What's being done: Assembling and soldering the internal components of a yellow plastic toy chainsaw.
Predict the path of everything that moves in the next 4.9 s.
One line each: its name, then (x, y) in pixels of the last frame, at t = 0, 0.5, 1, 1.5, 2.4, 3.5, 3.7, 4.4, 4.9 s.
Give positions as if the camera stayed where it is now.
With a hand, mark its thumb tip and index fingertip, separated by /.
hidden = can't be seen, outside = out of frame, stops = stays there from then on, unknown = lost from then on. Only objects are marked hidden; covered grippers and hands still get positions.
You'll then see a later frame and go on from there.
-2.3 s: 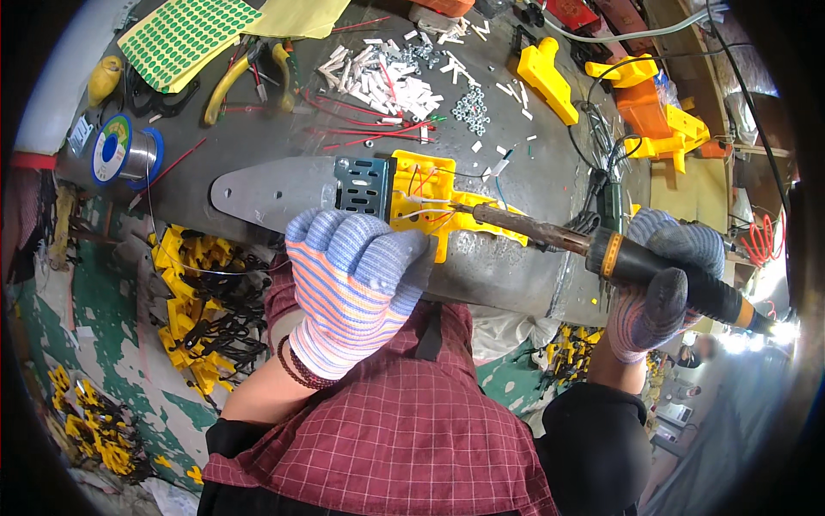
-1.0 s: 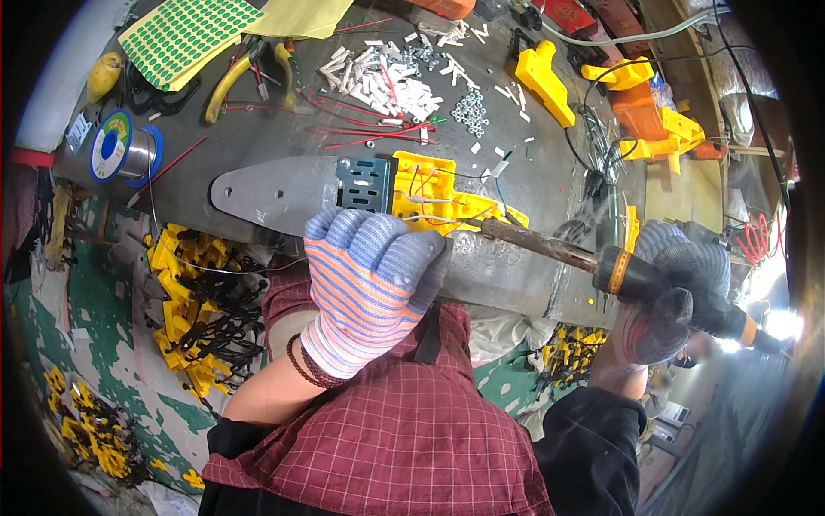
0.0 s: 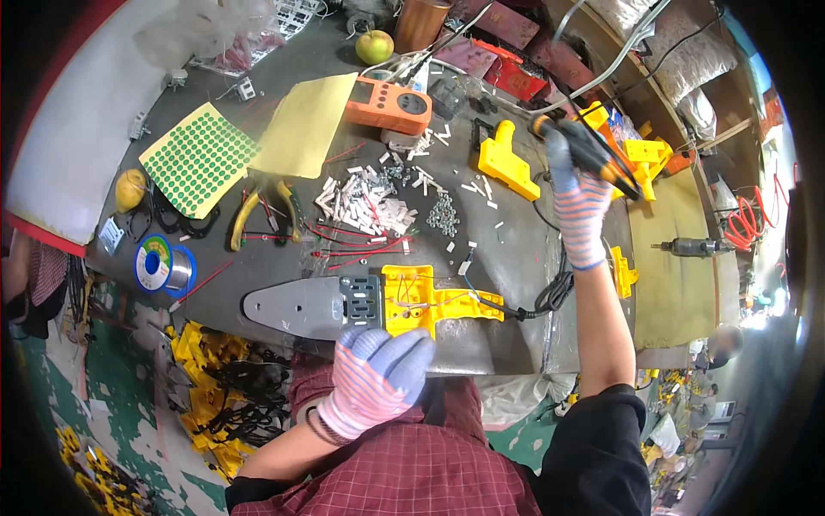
soldering iron: (580, 144) (485, 146) stops
left hand: (411, 362)/(425, 347) (419, 321)/(423, 292) (411, 309)/(410, 298) (410, 306)/(408, 296) (414, 308)/(414, 296) (413, 310)/(413, 299) (416, 311)/(417, 295) (411, 300)/(412, 286) (273, 243)/(267, 223)
right hand: (548, 140)/(560, 127) (521, 184)/(527, 165) (467, 302)/(471, 291) (451, 309)/(454, 293) (442, 308)/(446, 293) (460, 310)/(459, 300) (453, 308)/(455, 298) (503, 302)/(505, 277) (509, 327)/(517, 304)

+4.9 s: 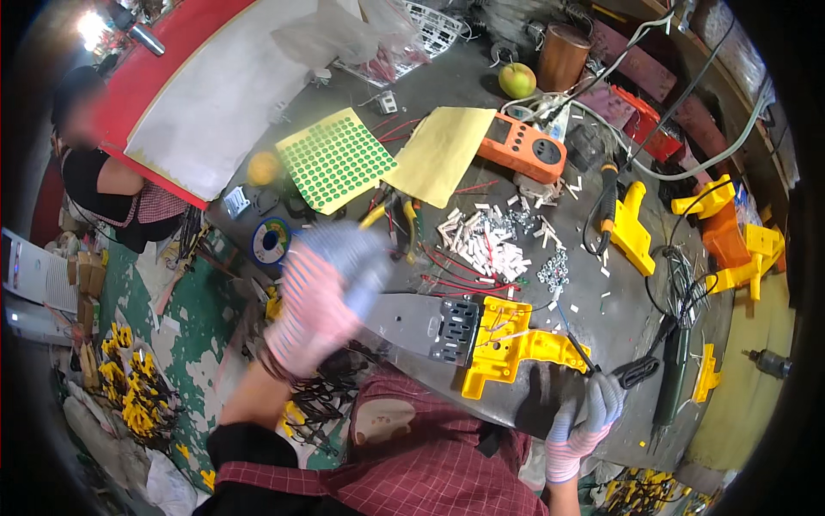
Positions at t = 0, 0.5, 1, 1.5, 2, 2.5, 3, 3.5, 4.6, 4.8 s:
small grey-white switch: (387, 102) (372, 87) hidden hidden hidden hidden hidden hidden hidden hidden
left hand: (378, 263)/(378, 244) (393, 110)/(374, 88) (500, 402)/(520, 372) (466, 435)/(494, 430) (423, 418)/(422, 404) (441, 367)/(444, 298) (444, 371)/(443, 304) (447, 372)/(440, 309) (448, 369)/(476, 348) (450, 366)/(480, 336)
right hand: (576, 401)/(591, 382) (565, 403)/(568, 396) (567, 390)/(576, 346) (528, 452)/(516, 429) (516, 455)/(514, 438) (571, 405)/(576, 393) (567, 398)/(568, 387) (542, 395)/(542, 378) (502, 388)/(504, 360) (493, 403)/(499, 361)

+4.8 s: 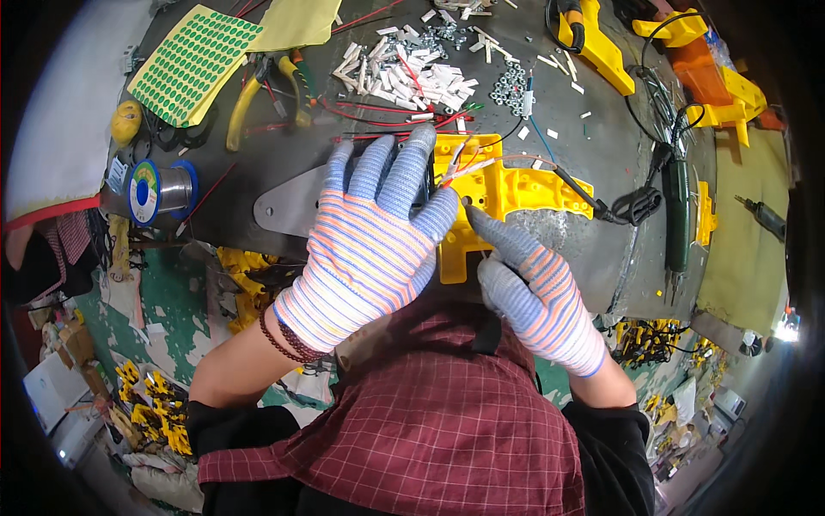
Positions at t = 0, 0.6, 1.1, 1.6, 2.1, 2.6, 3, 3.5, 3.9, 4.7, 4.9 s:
yellow toy chainsaw body with grey blade: (446, 187) (449, 185) (446, 186) (446, 184) (450, 181) (446, 176) (461, 182) (460, 172) (459, 181) (458, 190) (458, 190)
small grey-white switch: hidden hidden (471, 324) (497, 233) (495, 240) (471, 220) (488, 237) (476, 260) (497, 262) (479, 261) (477, 263)
left hand: (413, 245)/(439, 195) (412, 238)/(448, 204) (430, 247)/(438, 185) (447, 248)/(440, 177) (451, 255)/(444, 176) (452, 244)/(445, 172) (451, 241)/(458, 166) (429, 241)/(464, 160) (429, 265)/(449, 217) (477, 276)/(469, 254) (471, 276)/(467, 254)
right hand: (486, 282)/(476, 223) (449, 293)/(460, 226) (462, 342)/(469, 276) (520, 262)/(503, 193) (486, 265)/(501, 224) (501, 238)/(484, 211) (517, 251)/(499, 231) (491, 266)/(476, 239) (533, 294)/(521, 260) (525, 233)/(530, 198) (517, 228)/(517, 204)

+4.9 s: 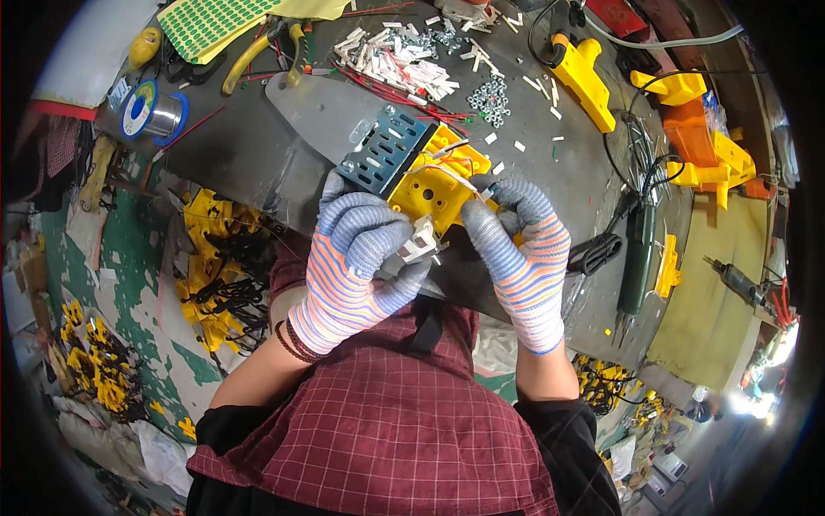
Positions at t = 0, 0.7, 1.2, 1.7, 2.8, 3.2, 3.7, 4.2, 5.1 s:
soldering iron: (558, 35) (558, 35) (558, 35) (558, 35) (558, 35) (558, 35) (558, 36) (647, 118) (566, 136)
strand of solder wire: hidden hidden hidden hidden hidden hidden (146, 237) (215, 247) (233, 254)
small grey-white switch: (419, 240) (426, 242) (431, 225) stops
left hand: (413, 260)/(411, 230) (417, 266)/(420, 233) (419, 252)/(425, 203) (417, 260)/(421, 213) (446, 161)/(435, 145) (330, 288)/(328, 265) (247, 292)/(246, 286) (309, 249)/(305, 237) (354, 246)/(348, 233)
right hand: (466, 218)/(472, 198) (454, 230)/(456, 212) (466, 252)/(470, 229) (460, 297)/(470, 257) (490, 160)/(477, 134) (607, 166)/(607, 138) (564, 55)/(575, 13) (676, 104)/(657, 90) (591, 102)/(585, 109)

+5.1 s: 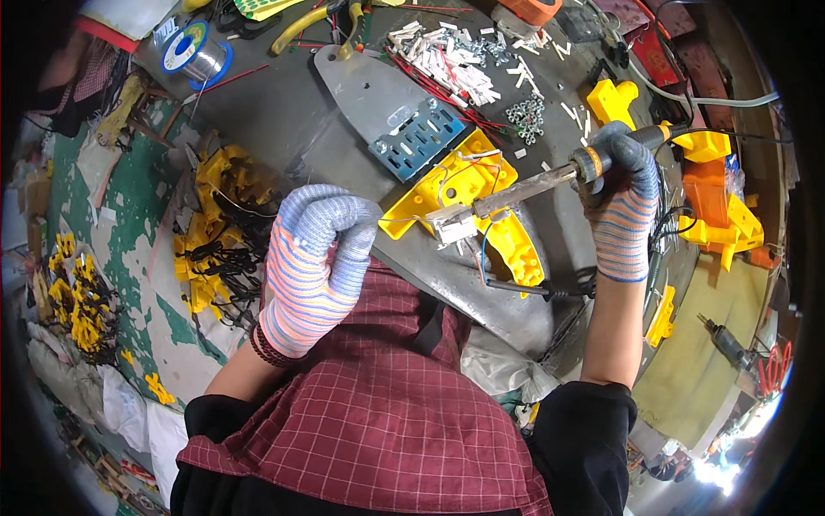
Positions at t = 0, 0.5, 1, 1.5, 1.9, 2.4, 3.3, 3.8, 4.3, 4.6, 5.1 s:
soldering iron: (590, 163) (588, 163) (588, 165) (590, 168) (590, 168) (589, 173) (594, 177) (597, 179) (595, 177) stops
left hand: (368, 227)/(366, 211) (376, 228)/(376, 210) (384, 228)/(387, 214) (400, 230)/(406, 216) (344, 113)/(333, 82) (463, 175)/(473, 144) (438, 207)/(431, 197) (441, 207)/(438, 203) (431, 210)/(437, 207) (428, 212)/(438, 208) (427, 215)/(438, 213)
right hand: (618, 135)/(612, 142) (620, 134)/(614, 143) (619, 141)/(613, 148) (619, 149)/(612, 151) (618, 145)/(612, 153) (617, 151)/(611, 155) (625, 160)/(617, 160) (625, 161)/(618, 163) (624, 157)/(621, 156) (628, 156)/(620, 158) (623, 153)/(617, 152)

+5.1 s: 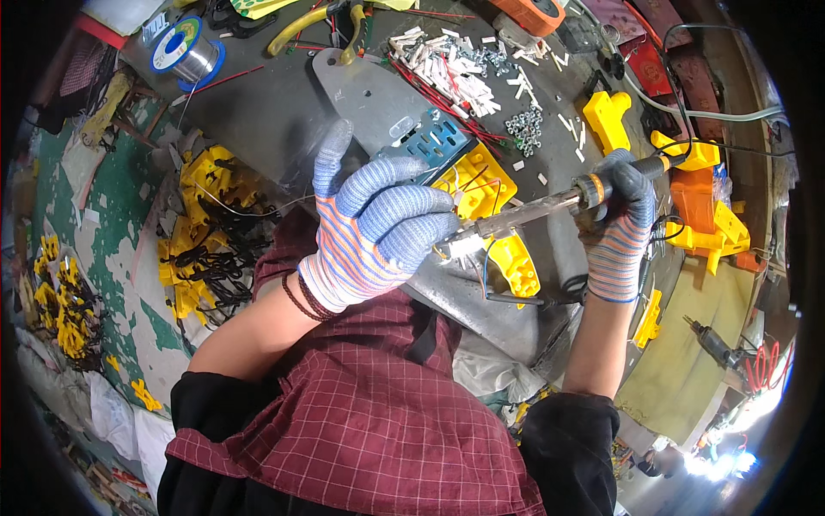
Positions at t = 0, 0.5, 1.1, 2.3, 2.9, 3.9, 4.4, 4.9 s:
left hand: (427, 229)/(441, 228) (429, 229)/(440, 228) (430, 225)/(440, 229) (427, 235)/(443, 232) (426, 235)/(444, 231) (361, 199)/(324, 148) (286, 246)/(276, 230) (310, 266)/(316, 244)

